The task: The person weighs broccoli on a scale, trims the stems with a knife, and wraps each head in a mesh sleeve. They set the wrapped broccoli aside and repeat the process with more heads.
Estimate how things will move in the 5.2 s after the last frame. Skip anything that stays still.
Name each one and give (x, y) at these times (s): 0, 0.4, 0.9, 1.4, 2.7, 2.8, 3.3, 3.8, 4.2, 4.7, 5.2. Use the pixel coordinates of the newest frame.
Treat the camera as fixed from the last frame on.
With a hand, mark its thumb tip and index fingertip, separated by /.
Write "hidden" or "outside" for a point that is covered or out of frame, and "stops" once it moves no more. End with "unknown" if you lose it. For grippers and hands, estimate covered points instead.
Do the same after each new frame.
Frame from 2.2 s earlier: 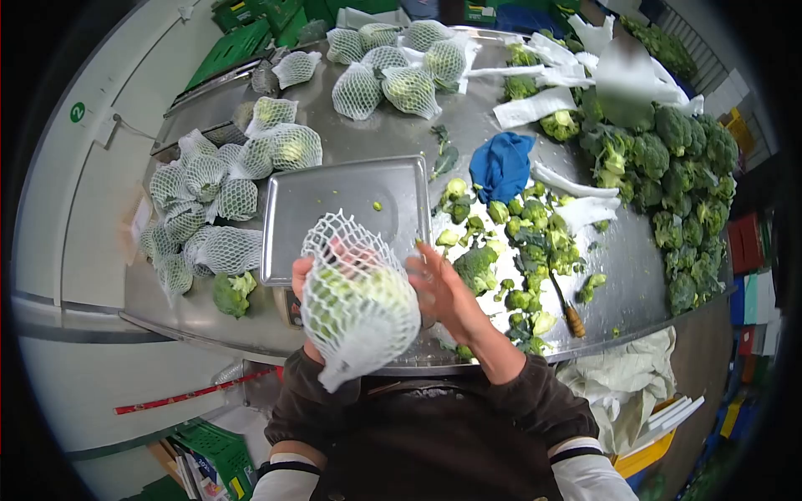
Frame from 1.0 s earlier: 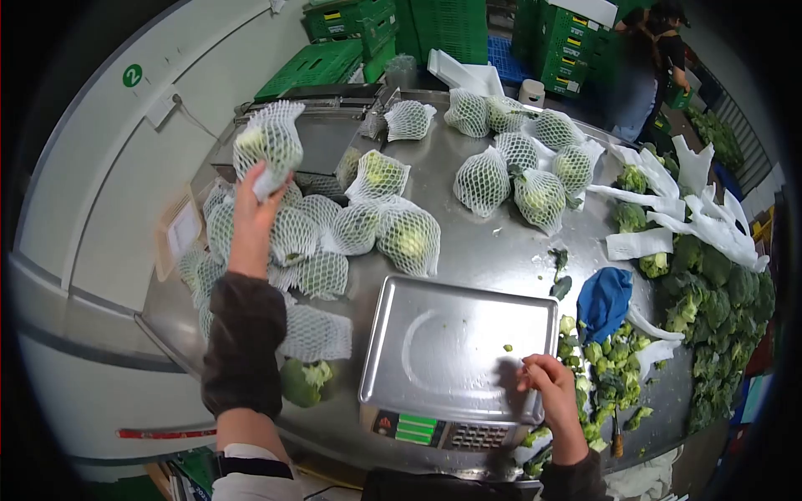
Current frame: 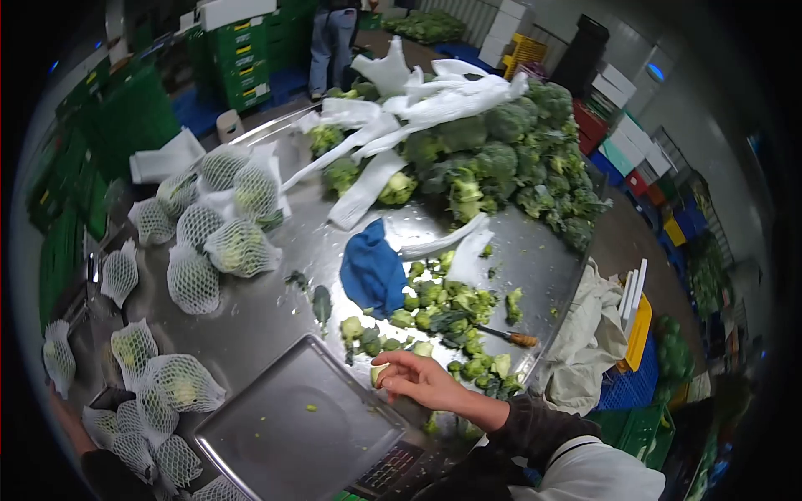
pile of broccoli heads: (508, 163) (508, 163) (508, 163) (514, 150) (566, 160) (566, 160) (512, 180) (483, 198) stops
broccoli head: hidden hidden hidden hidden hidden hidden hidden hidden (442, 305) (442, 305) (391, 399)
left hand: (51, 383)/(56, 378) (118, 255)/(114, 249) (501, 87)/(482, 64) (525, 73)/(513, 67) (442, 177)/(437, 172) (454, 160)/(450, 148) (538, 200)/(535, 180) (522, 200)/(521, 175) (488, 265)/(474, 232) (458, 389)/(444, 362) (411, 455)/(362, 428)
right hand: (388, 383)/(374, 365) (555, 281)/(547, 263) (609, 138)/(603, 135) (572, 108)/(568, 106) (573, 216)/(565, 200) (595, 181)/(596, 172) (581, 189)/(585, 179) (521, 207)/(525, 181) (556, 216)/(548, 204) (514, 319)/(515, 289) (439, 437)/(438, 410)

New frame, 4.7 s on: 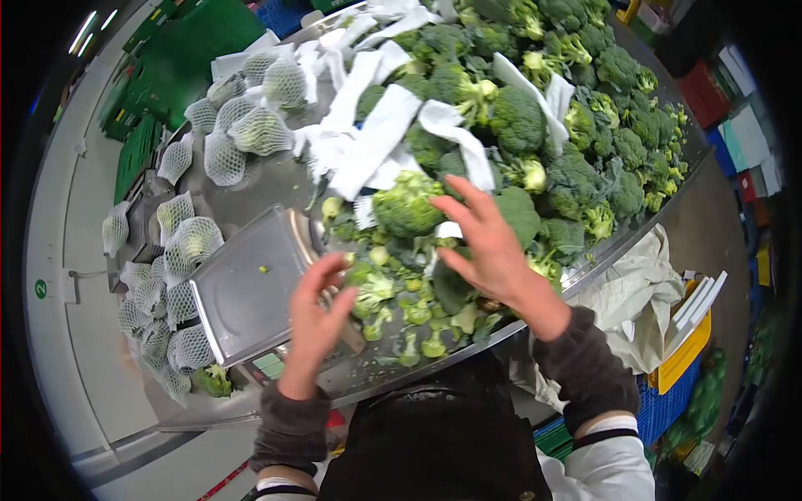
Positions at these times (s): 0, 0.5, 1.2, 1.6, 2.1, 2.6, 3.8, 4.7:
broccoli head: (409, 204) (303, 274) (190, 367) (218, 325) (241, 297) (244, 304) stops
white mesh sleeve: (376, 138) (376, 138) (376, 138) (376, 138) (376, 138) (376, 138) (376, 138) (343, 330)
left hand: (350, 293)/(343, 258) (273, 332)/(260, 292) (165, 397)/(171, 358) (176, 351)/(189, 323) (242, 325)/(205, 291) (220, 334)/(187, 297) (269, 359)/(245, 337) (341, 294)/(352, 283)
right hand: (456, 242)/(448, 199) (288, 325)/(268, 291) (220, 340)/(212, 312) (312, 230)/(314, 196) (407, 270)/(390, 251) (409, 287)/(408, 272) (350, 205)/(344, 194) (352, 289)/(346, 267)

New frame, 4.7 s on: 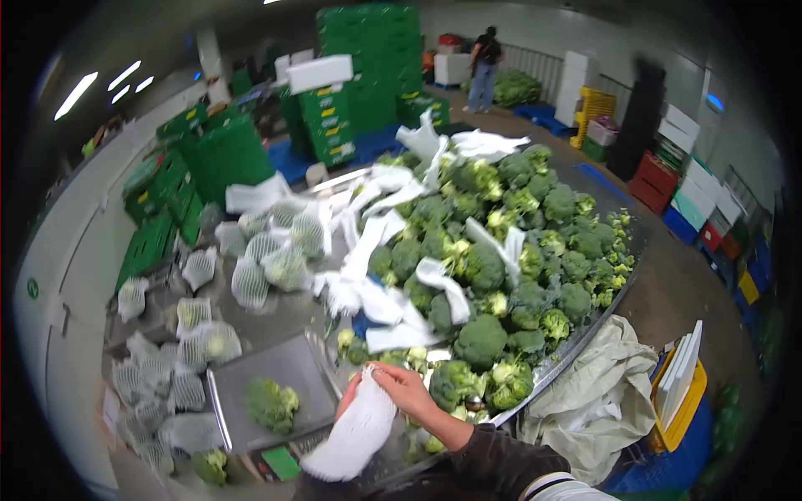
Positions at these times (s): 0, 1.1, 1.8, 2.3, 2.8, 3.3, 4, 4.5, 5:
broccoli head: (271, 405) (271, 405) (282, 461) (167, 361) (177, 346) (168, 345) stops
white mesh sleeve: (355, 428) (279, 407) (296, 460) (169, 360) (177, 346) (168, 345) stops
broccoli head: (451, 383) (451, 383) (451, 383) (451, 383) (451, 383) (451, 383) (450, 386) (441, 385) (269, 394)
left hand: (366, 384)/(373, 379) (251, 422)/(256, 417) (234, 442)/(243, 433) (139, 376)/(146, 361) (182, 348)/(170, 331) (195, 375)/(182, 359) (349, 425)/(344, 403) (410, 416)/(399, 390) (276, 406)/(248, 376)
right hand: (376, 377)/(371, 364) (268, 386)/(264, 379) (306, 417)/(295, 430) (301, 426)/(301, 431) (317, 426)/(314, 429) (375, 410)/(369, 380) (449, 387)/(453, 356) (456, 396)/(452, 358) (571, 229)/(544, 215)

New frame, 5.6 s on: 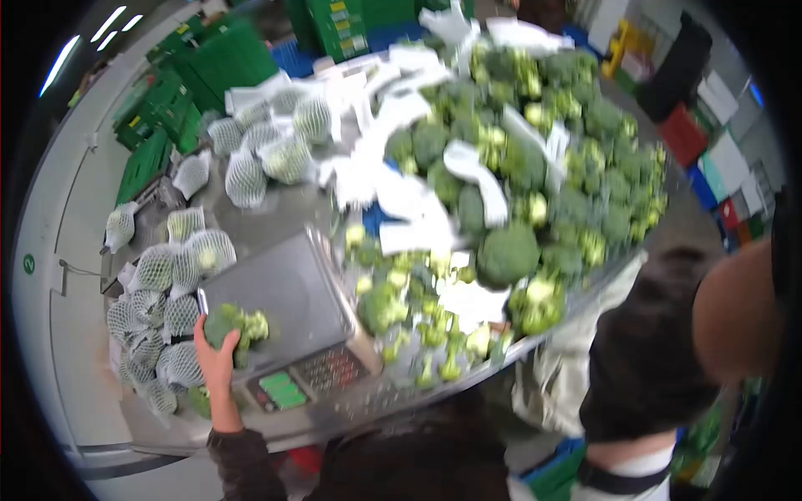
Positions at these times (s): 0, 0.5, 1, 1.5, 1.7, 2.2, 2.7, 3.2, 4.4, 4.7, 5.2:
broccoli head: (233, 327) (233, 325) (249, 308) (248, 311) (248, 311) (248, 311) (248, 311) (248, 311) (307, 353) (235, 232) (206, 203)
white mesh sleeve: (477, 179) (477, 179) (477, 179) (454, 170) (387, 309) (397, 358) (349, 408) (307, 385) (307, 356) (235, 232) (206, 203)
left hand: (233, 334)/(206, 316) (228, 341)/(202, 322) (258, 329)/(222, 295) (301, 334)/(279, 304) (364, 302)/(373, 285) (391, 339)/(385, 315) (348, 362)/(347, 355) (295, 397)/(311, 384) (280, 351)/(294, 333) (213, 255)/(222, 234) (285, 236)/(303, 225)

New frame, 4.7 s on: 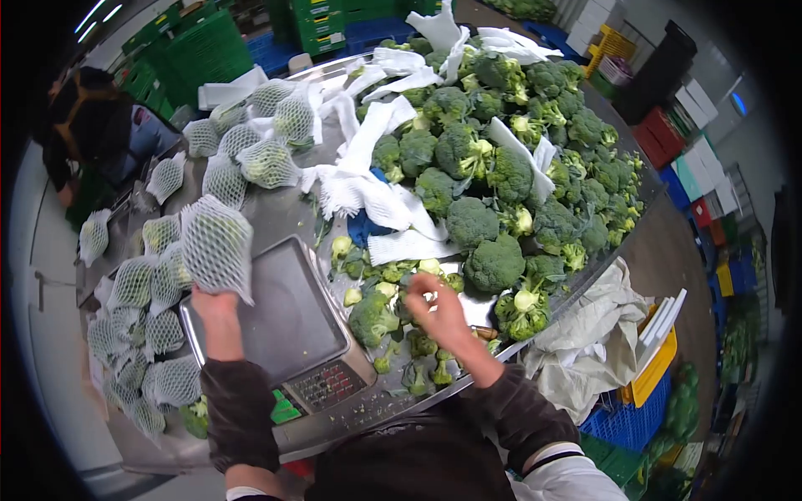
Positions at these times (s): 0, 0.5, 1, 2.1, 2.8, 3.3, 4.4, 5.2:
broccoli head: (217, 245) (184, 211) stops
white mesh sleeve: (217, 245) (184, 211) stops
broccoli head: (494, 264) (487, 264) (334, 325) (252, 334) (252, 334) (252, 334) (252, 334) (281, 376)
white mesh sleeve: hidden hidden hidden (409, 251) (409, 251) (429, 366) (244, 359) (280, 383)
white mesh sleeve: (353, 194) (353, 194) (353, 194) (351, 285) (373, 329) (340, 293) stops
left hand: (196, 272)/(204, 249) (276, 255)/(294, 242) (291, 341)/(306, 313) (366, 293)/(348, 276) (382, 345)/(365, 333) (372, 325)/(381, 308) (227, 368)/(235, 357) (264, 374)/(275, 352)
right hand: (410, 299)/(413, 282) (481, 277)/(507, 234) (389, 366)/(402, 300) (417, 343)/(414, 331) (440, 230)/(450, 200) (385, 310)/(374, 301) (260, 325)/(247, 302) (348, 372)/(329, 382)

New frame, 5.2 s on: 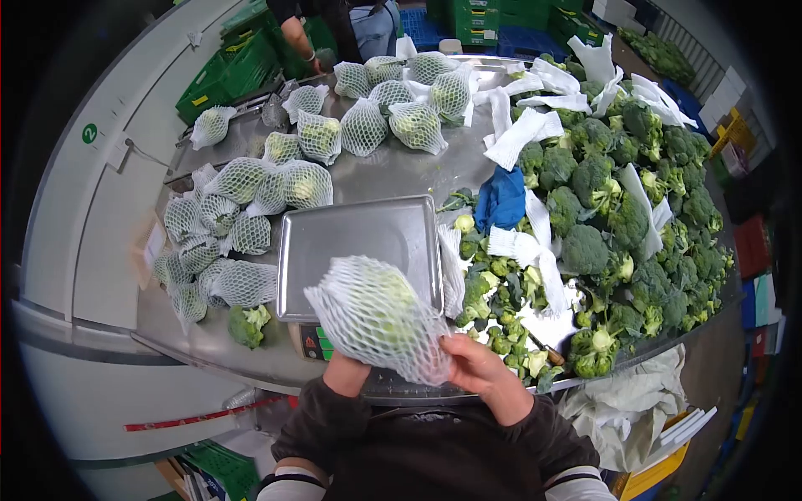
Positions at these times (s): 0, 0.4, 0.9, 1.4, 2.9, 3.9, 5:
broccoli head: (375, 313) (294, 155) (310, 104) stops
white mesh sleeve: (375, 318) (296, 155) (310, 104) stops
broccoli head: (594, 351) (594, 351) (586, 340) (577, 342) (352, 250) (352, 250) (349, 315)
white mesh sleeve: (451, 269) (451, 269) (451, 269) (451, 269) (462, 333) (349, 380) (336, 339)
left hand: (350, 307)/(370, 292) (268, 174)/(281, 159) (252, 150)/(268, 142) (482, 318)/(492, 301) (459, 297)/(477, 301) (355, 332)/(363, 329) (314, 287)/(340, 282)
right hand: (443, 334)/(418, 337) (446, 307)/(440, 305) (577, 336)/(597, 318) (579, 356)/(608, 330) (500, 302)/(504, 282) (390, 341)/(378, 343) (373, 303)/(366, 292)

